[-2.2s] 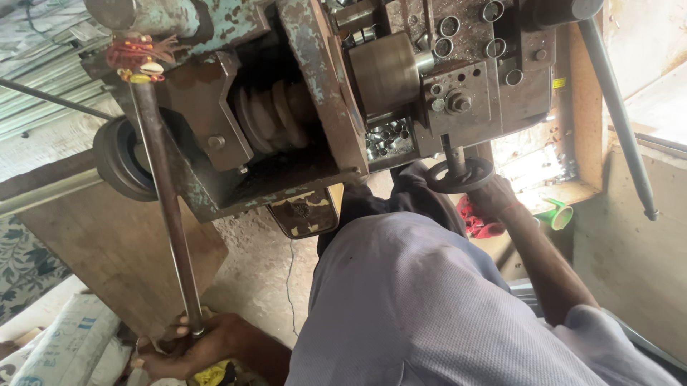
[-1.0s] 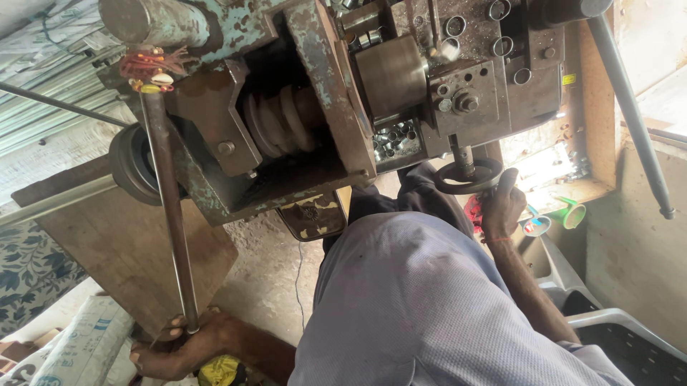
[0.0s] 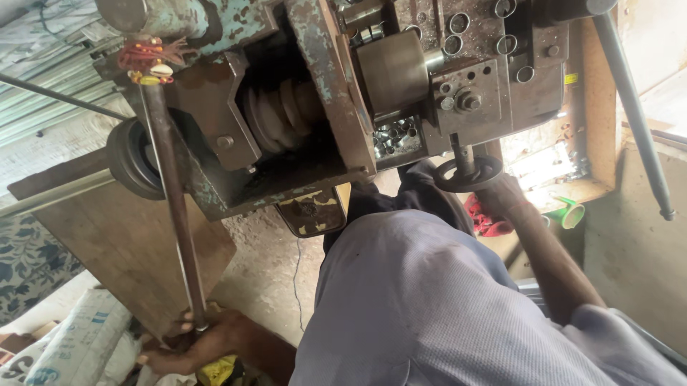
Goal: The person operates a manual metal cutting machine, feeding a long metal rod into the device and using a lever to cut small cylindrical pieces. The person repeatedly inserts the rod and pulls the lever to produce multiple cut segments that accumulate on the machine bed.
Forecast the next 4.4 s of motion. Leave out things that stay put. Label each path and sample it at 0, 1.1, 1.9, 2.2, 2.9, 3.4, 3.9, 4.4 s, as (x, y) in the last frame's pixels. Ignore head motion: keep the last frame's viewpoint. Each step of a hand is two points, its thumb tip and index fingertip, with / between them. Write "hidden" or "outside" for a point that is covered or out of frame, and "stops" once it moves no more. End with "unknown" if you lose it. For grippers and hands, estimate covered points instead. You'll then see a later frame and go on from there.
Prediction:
left hand: (160, 345)/(136, 356) (178, 326)/(140, 352) (141, 361)/(130, 356) (162, 343)/(143, 360) (171, 328)/(147, 344) (177, 322)/(135, 360) (169, 317)/(142, 338) (178, 318)/(138, 356)
right hand: (464, 194)/(462, 172) (515, 169)/(483, 191) (432, 191)/(436, 185) (443, 179)/(445, 177) (490, 175)/(468, 187) (494, 175)/(504, 169) (491, 176)/(487, 184) (461, 189)/(455, 172)

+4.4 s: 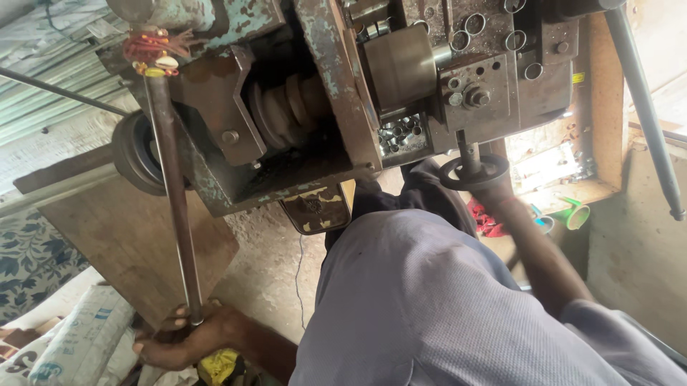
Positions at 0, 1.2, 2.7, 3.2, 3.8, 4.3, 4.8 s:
left hand: (179, 309)/(138, 347) (151, 349)/(167, 331) (178, 312)/(137, 349) (182, 310)/(141, 341) (178, 320)/(144, 346) (188, 312)/(148, 347) (179, 315)/(136, 339)
right hand: (465, 188)/(459, 171) (492, 172)/(476, 190) (464, 187)/(455, 203) (506, 178)/(498, 182) (493, 171)/(488, 180) (468, 185)/(472, 168) (446, 187)/(446, 182)

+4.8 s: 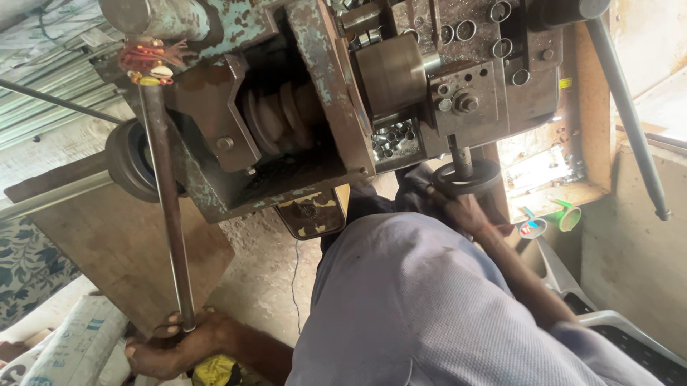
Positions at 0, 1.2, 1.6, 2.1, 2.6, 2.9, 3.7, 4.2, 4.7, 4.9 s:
left hand: (171, 318)/(128, 343) (174, 314)/(130, 343) (191, 311)/(150, 350) (167, 319)/(127, 351) (162, 319)/(131, 341) (174, 316)/(136, 343) (183, 322)/(146, 351) (174, 316)/(131, 352) (168, 316)/(141, 337) (175, 311)/(143, 333)
right hand: (440, 189)/(440, 184) (479, 180)/(476, 185) (477, 198)/(459, 172) (456, 177)/(455, 171) (501, 175)/(471, 190) (497, 174)/(500, 176) (442, 182)/(450, 175) (490, 182)/(479, 183) (497, 176)/(472, 188) (494, 175)/(477, 186)

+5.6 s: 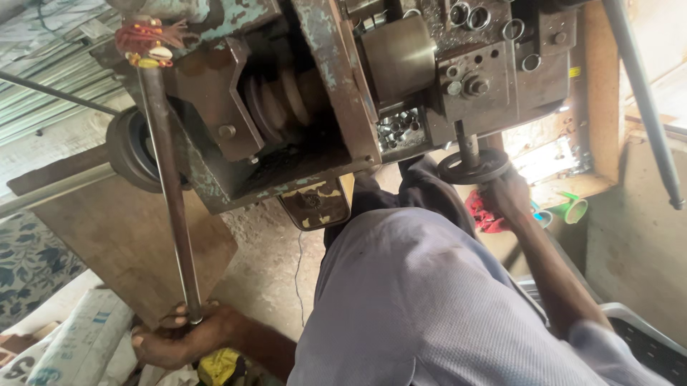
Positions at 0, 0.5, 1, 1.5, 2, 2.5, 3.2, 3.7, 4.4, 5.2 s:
left hand: (179, 307)/(136, 337) (187, 306)/(142, 343) (173, 309)/(131, 337) (171, 304)/(134, 331) (177, 304)/(135, 330) (190, 305)/(147, 343) (158, 321)/(132, 335) (169, 311)/(136, 337) (176, 308)/(138, 335) (130, 346)/(138, 324)
right hand: (485, 170)/(481, 176) (468, 174)/(468, 170) (441, 180)/(440, 176) (489, 171)/(511, 159) (442, 171)/(442, 168) (461, 185)/(458, 166) (447, 186)/(444, 189) (507, 168)/(486, 175) (487, 180)/(479, 184) (478, 175)/(476, 172)

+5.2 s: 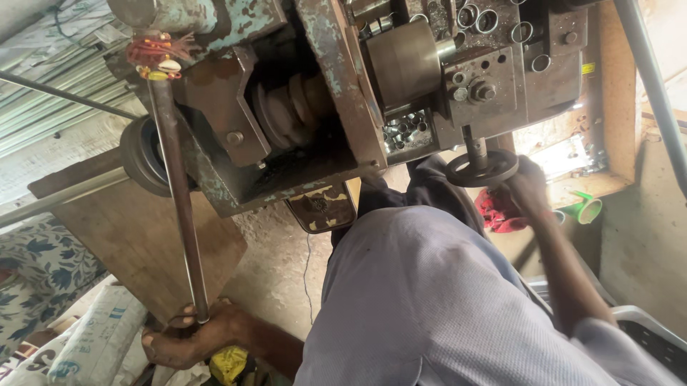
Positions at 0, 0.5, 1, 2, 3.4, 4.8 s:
left hand: (146, 341)/(153, 319) (186, 305)/(162, 323) (191, 305)/(152, 328) (156, 333)/(147, 328) (188, 307)/(148, 333) (180, 311)/(164, 325)
right hand: (490, 176)/(489, 172) (520, 165)/(486, 176) (479, 177)/(473, 179) (463, 191)/(463, 181) (482, 173)/(481, 175) (515, 171)/(488, 179)

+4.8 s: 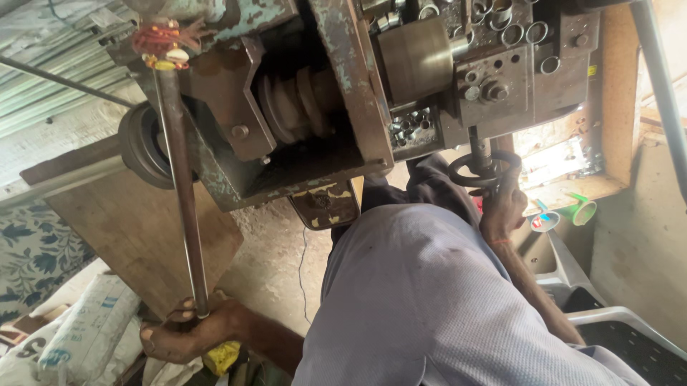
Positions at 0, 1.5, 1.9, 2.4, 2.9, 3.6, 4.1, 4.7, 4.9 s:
left hand: (176, 305)/(159, 320) (167, 313)/(140, 320) (181, 301)/(142, 327) (178, 302)/(169, 317) (183, 301)/(157, 323) (183, 301)/(158, 317) (165, 316)/(151, 320) (179, 299)/(160, 317) (182, 298)/(161, 315)
right hand: (515, 170)/(487, 177) (462, 189)/(456, 181) (462, 185)/(459, 188) (528, 170)/(497, 184) (491, 170)/(487, 186) (454, 188)/(453, 184) (487, 177)/(472, 192) (515, 168)/(490, 180) (447, 174)/(450, 175)

